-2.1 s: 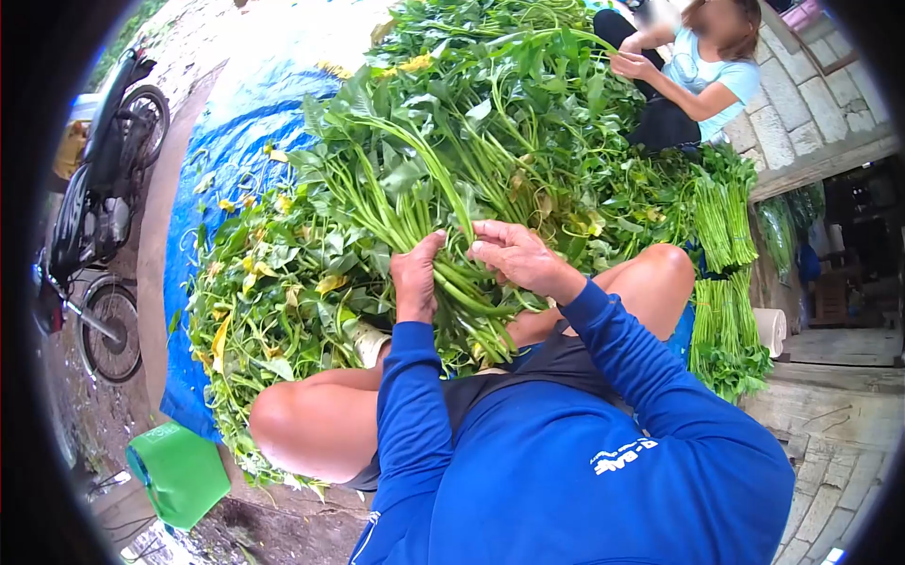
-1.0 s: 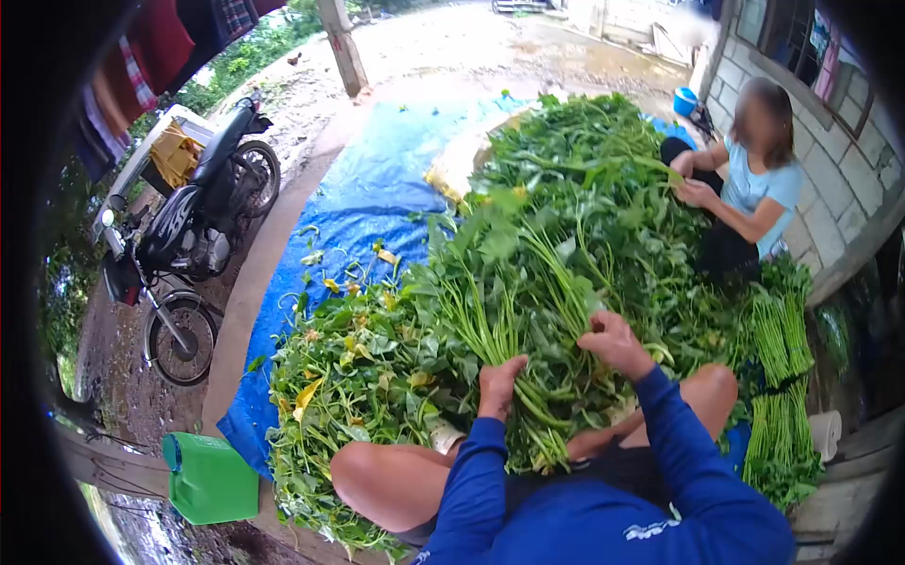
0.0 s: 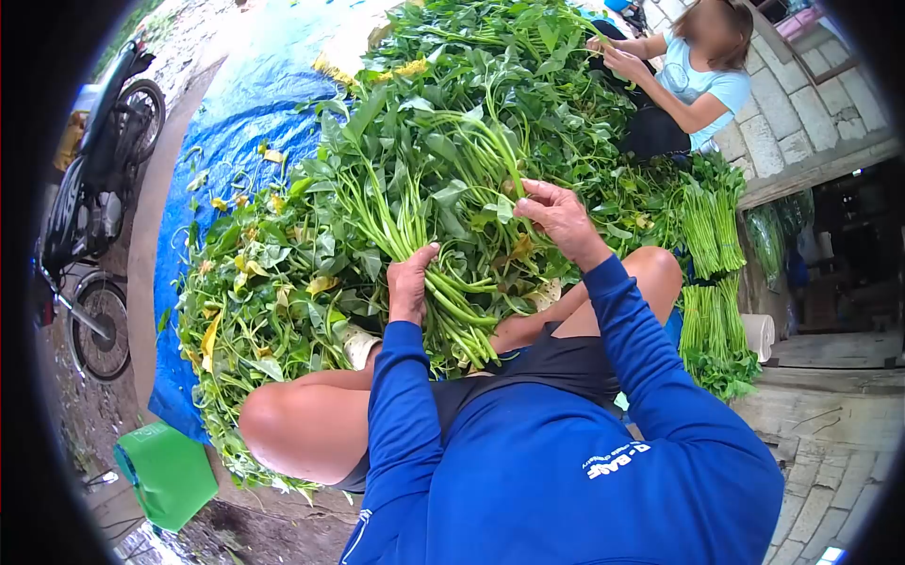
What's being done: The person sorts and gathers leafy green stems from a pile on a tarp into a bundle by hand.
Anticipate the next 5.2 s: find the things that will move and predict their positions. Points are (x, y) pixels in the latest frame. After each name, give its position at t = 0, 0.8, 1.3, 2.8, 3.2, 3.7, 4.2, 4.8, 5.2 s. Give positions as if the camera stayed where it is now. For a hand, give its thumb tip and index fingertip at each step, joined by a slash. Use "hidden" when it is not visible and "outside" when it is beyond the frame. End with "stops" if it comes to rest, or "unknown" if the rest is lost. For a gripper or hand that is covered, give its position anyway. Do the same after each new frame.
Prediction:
bundle of leafy green stems: (402, 233) (395, 253) (393, 251) (274, 176) (302, 166) (301, 185) (276, 229) (278, 221) (308, 214)
left hand: (434, 248)/(434, 250) (414, 262)/(420, 258) (415, 262)/(418, 268) (344, 205)/(339, 190) (361, 182)/(365, 172) (356, 212)/(356, 195) (273, 234)/(299, 222) (258, 268)/(281, 244) (330, 240)/(351, 223)
right hand: (521, 202)/(515, 184) (433, 276)/(428, 260) (422, 284)/(422, 281) (489, 313)/(481, 324) (484, 395)/(484, 391) (440, 306)/(431, 299) (459, 346)/(461, 335) (468, 342)/(472, 328) (427, 298)/(402, 291)

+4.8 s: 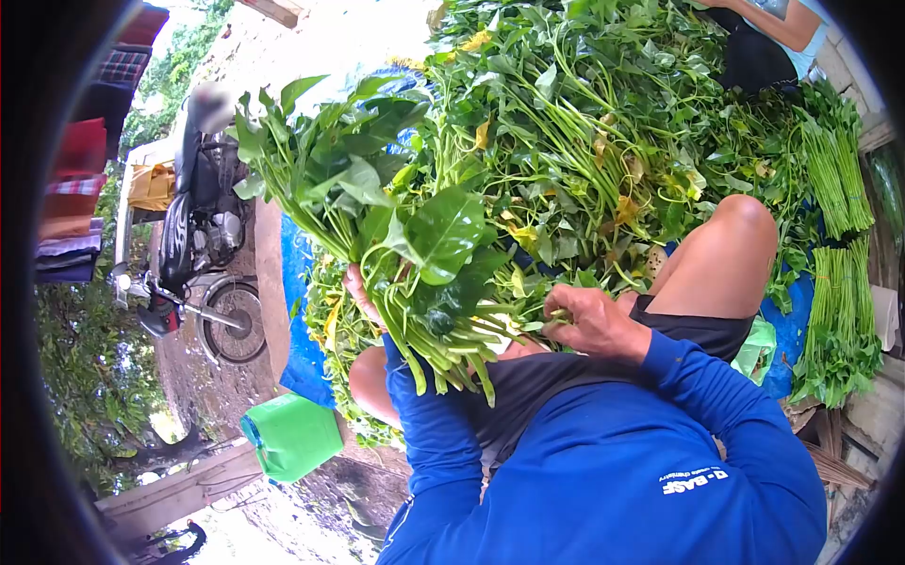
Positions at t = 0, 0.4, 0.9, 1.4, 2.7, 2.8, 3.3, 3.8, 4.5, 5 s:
bundle of leafy green stems: (361, 226) (370, 224) (347, 244) (326, 272) (377, 243) (380, 234) (468, 214) (496, 229) (487, 231) (494, 233)
leafy green stem: hidden hidden hidden (574, 168) (671, 119) (654, 71) (511, 202) hidden hidden hidden
left hand: (348, 270)/(369, 244) (392, 244)/(417, 222) (373, 247)/(384, 240) (339, 271)/(347, 263) (402, 244)/(417, 239) (417, 242)/(429, 233) (503, 222)/(516, 217) (528, 241)/(526, 231) (514, 240)/(517, 232) (519, 240)/(529, 240)
right hand: (549, 326)/(554, 312) (482, 293)/(454, 289) (503, 321)/(504, 311) (582, 206)/(585, 204) (732, 160)/(724, 163) (728, 123)/(715, 121) (536, 214)/(536, 206) (533, 254)/(540, 247) (579, 252)/(587, 230) (552, 263)/(538, 244)

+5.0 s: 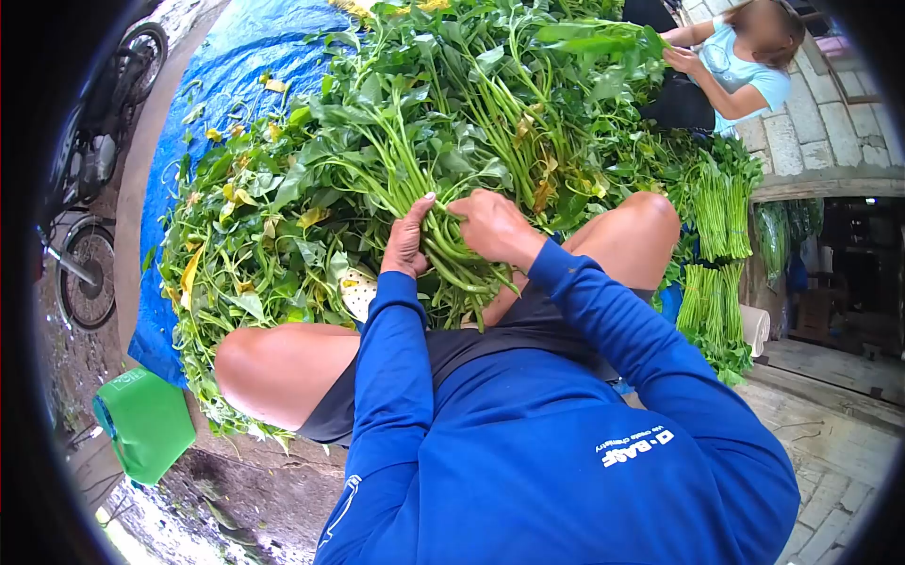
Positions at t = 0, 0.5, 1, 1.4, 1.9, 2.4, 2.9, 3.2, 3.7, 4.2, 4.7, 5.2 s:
bundle of leafy green stems: (404, 184) (356, 181) (349, 180) (370, 173) (385, 173) (386, 191) (370, 179) (377, 170) (377, 164) (385, 176) (381, 191) (364, 181)
leafy green stem: hidden (455, 145) (453, 117) (476, 94) (491, 84) hidden hidden hidden hidden hidden hidden hidden
leafy green stem: hidden hidden hidden hidden hidden hidden (510, 103) (505, 94) (552, 56) (509, 74) hidden hidden
left hand: (431, 195)/(438, 199) (391, 198)/(384, 193) (384, 194)/(377, 188) (409, 188)/(401, 181) (423, 190)/(414, 182) (419, 202)/(413, 199) (409, 194)/(404, 189) (416, 187)/(411, 184) (416, 182)/(415, 183) (423, 189)/(421, 188) (405, 206)/(413, 203) (407, 201)/(404, 200)
right hand: (467, 223)/(452, 203) (468, 183)/(466, 186) (458, 166)/(467, 161) (480, 143)/(477, 137) (497, 117)/(505, 101) (428, 219)/(420, 209) (518, 127)/(513, 126) (513, 117)/(519, 120) (573, 73)/(565, 79) (531, 105)/(533, 100) (427, 217)/(427, 220) (471, 178)/(469, 178)

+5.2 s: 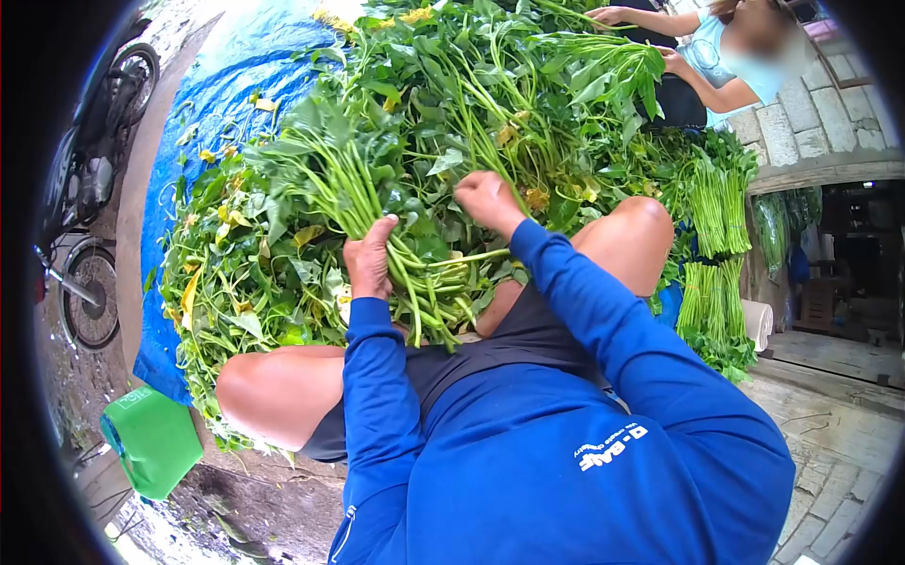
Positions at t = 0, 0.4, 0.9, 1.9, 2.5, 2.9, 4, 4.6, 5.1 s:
bundle of leafy green stems: (351, 201) (358, 191) (362, 184) (375, 209) (370, 192) (361, 198) (370, 189) (197, 164) (273, 138)
leafy green stem: hidden (467, 119) (521, 105) hidden hidden hidden hidden hidden hidden
leafy green stem: hidden hidden hidden hidden (405, 200) (429, 138) hidden hidden hidden
left hand: (393, 218)/(391, 217) (398, 212)/(393, 206) (404, 202)/(404, 201) (411, 220)/(405, 213) (402, 208)/(399, 198) (402, 210)/(393, 199) (408, 210)/(399, 196) (236, 177)/(244, 142) (319, 148)/(315, 131)
right hand: (458, 191)/(456, 190) (469, 153)/(475, 155) (536, 150)/(536, 146) (426, 252)/(421, 236) (427, 233)/(432, 230) (451, 180)/(452, 161) (441, 239)/(434, 229) (466, 241)/(460, 213) (420, 241)/(399, 233)

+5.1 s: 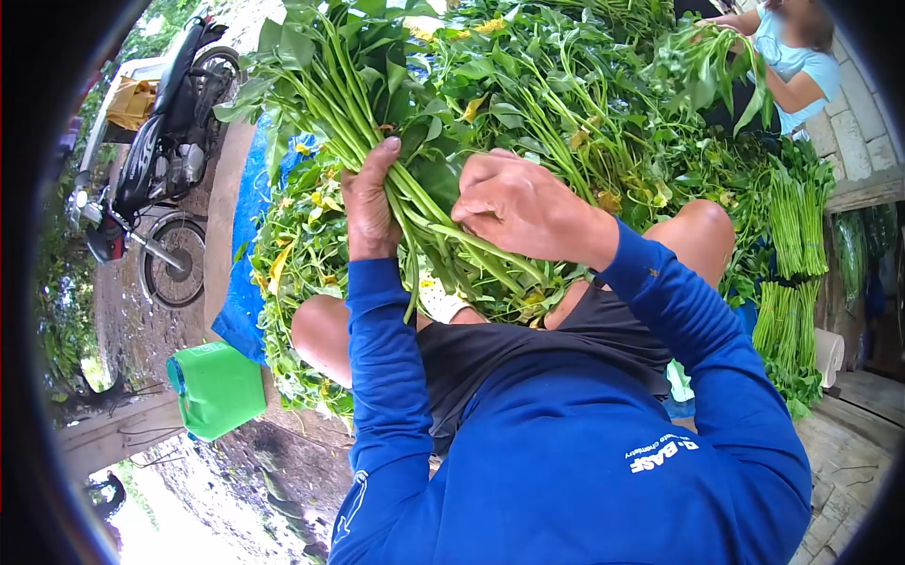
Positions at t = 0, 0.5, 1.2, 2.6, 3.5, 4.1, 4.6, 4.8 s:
bundle of leafy green stems: (356, 134) (327, 160) (362, 84) (412, 176) (423, 174) (439, 186) (452, 203) (426, 187)
leafy green stem: hidden hidden hidden (551, 87) (556, 62) (475, 151) hidden hidden
left hand: (394, 143)/(392, 130) (364, 151)/(371, 149) (344, 142)/(333, 114) (447, 193)/(443, 185) (456, 191)/(457, 186) (474, 197)/(472, 190) (484, 219)/(488, 222) (456, 200)/(463, 200)
right hand: (474, 221)/(456, 213) (495, 259)/(488, 248) (538, 227)/(537, 232) (573, 113)/(571, 118) (594, 105)/(598, 99) (498, 189)/(502, 173) (489, 245)/(490, 229) (516, 185)/(508, 173)

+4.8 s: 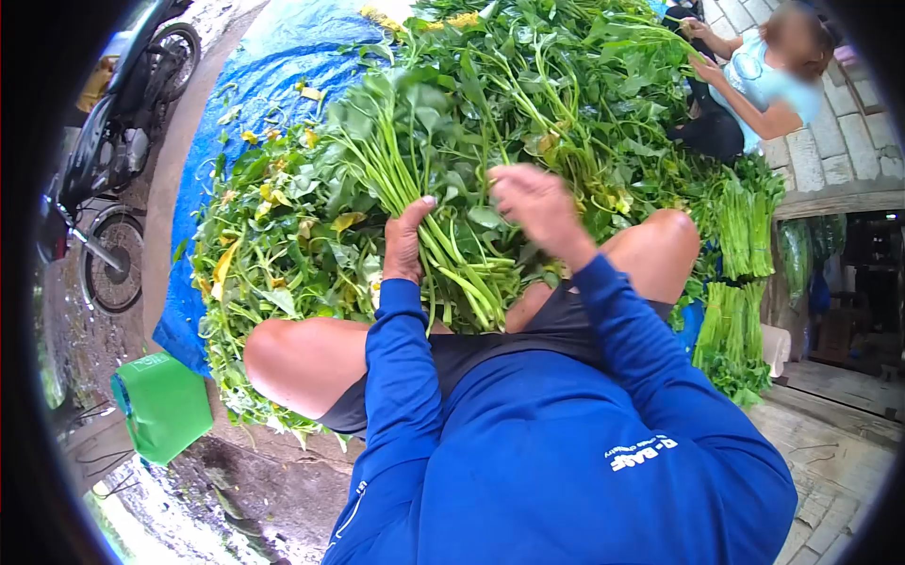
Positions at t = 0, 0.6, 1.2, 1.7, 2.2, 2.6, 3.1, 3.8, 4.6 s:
bundle of leafy green stems: (396, 184) (297, 144) hidden (253, 138) (446, 71) (680, 159) (583, 240) (566, 285) (590, 292)
left hand: (428, 199)/(434, 199) (295, 182)/(319, 140) (197, 10)/(221, 4) (212, 195)/(198, 155) (383, 114)/(378, 75) (559, 180)/(574, 162) (527, 243)/(544, 227) (532, 341)/(535, 290) (512, 311)/(513, 294)
right hand: (500, 187)/(489, 174) (533, 214)/(520, 206) (683, 221)/(675, 206) (591, 392)/(584, 378) (664, 271)/(658, 244) (690, 140)/(677, 87) unknown

